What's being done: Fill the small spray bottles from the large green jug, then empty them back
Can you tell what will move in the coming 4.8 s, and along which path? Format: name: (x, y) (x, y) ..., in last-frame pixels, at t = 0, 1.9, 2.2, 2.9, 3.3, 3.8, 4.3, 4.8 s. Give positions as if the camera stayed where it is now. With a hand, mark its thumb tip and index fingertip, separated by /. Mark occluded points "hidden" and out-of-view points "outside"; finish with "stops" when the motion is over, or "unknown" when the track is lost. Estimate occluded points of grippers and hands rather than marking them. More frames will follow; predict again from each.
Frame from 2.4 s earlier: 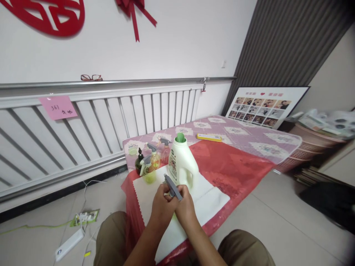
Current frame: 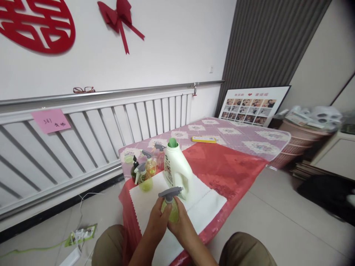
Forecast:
yellow spray bottle with grey trigger: (171, 208) (206, 153) (203, 153) (200, 154) stops
lime-green ribbed spray bottle: (146, 183) (146, 183) (146, 183) (146, 183) (146, 182) (156, 187) (166, 202) (166, 207)
grey and pale green spray head with tube: (140, 170) (140, 170) (140, 170) (140, 170) (145, 167) (159, 173) (165, 189) (164, 191)
right hand: (167, 216)/(173, 196) (200, 156)/(208, 149) (197, 156)/(206, 151) unknown

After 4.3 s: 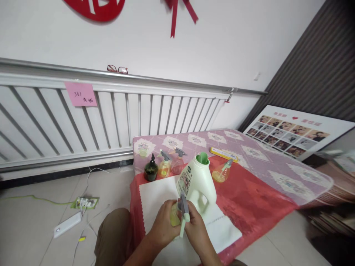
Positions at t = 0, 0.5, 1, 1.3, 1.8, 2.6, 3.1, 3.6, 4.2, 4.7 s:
lime-green ribbed spray bottle: (175, 214) (174, 219) (173, 219) (173, 219) (173, 219) (173, 219) (172, 219) (171, 220) (170, 220) (161, 197)
grey and pale green spray head with tube: (184, 208) (183, 210) (183, 209) (182, 208) (181, 206) (180, 202) (278, 208) (238, 220) (213, 228) (212, 228)
left hand: (180, 222)/(179, 202) (177, 218)/(175, 205) (179, 222)/(175, 205) (180, 223)/(175, 205) (179, 220)/(176, 206) (180, 225)/(175, 206) (176, 228)/(172, 206) (175, 227)/(172, 206) (175, 234)/(168, 204) (165, 207)/(157, 187)
right hand: (179, 213)/(178, 201) (175, 213)/(177, 205) (176, 212)/(176, 206) (175, 211)/(177, 203) (174, 212)/(176, 204) (177, 210)/(177, 202) (249, 212)/(249, 209) unknown

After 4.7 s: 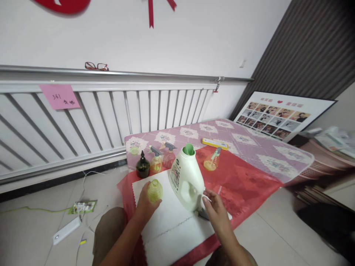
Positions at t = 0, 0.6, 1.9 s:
large pale green jug: (187, 178) (187, 176) (206, 199)
right hand: (204, 196)/(204, 191) (193, 178)/(195, 176) (198, 184)/(204, 187)

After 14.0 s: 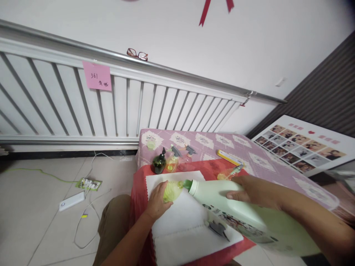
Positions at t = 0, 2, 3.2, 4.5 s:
grey and pale green spray head with tube: (217, 228) (217, 228) (217, 228) (229, 166)
large pale green jug: (244, 216) hidden (204, 178) (204, 178)

